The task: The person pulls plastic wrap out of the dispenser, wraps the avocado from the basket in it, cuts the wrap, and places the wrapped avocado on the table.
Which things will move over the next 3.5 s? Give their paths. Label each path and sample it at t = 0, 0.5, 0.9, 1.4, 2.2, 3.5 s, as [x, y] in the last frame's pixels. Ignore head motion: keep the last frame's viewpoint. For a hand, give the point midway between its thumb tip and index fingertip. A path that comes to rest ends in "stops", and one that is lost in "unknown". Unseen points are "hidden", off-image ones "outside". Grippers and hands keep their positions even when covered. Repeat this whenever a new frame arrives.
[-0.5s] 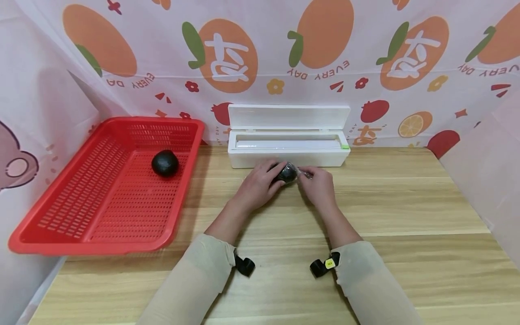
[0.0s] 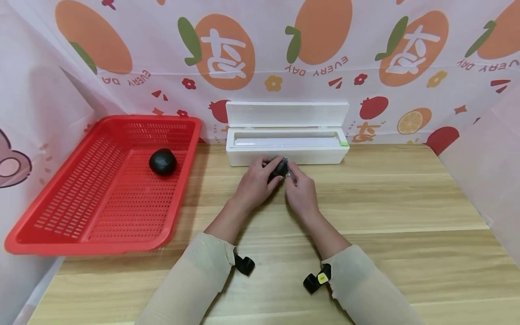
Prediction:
dark avocado: [279, 169] [279, 170] [285, 174] [285, 177] [284, 174] [289, 175]
left hand: [269, 167] [270, 167] [273, 171] [277, 175] [266, 176] [263, 157]

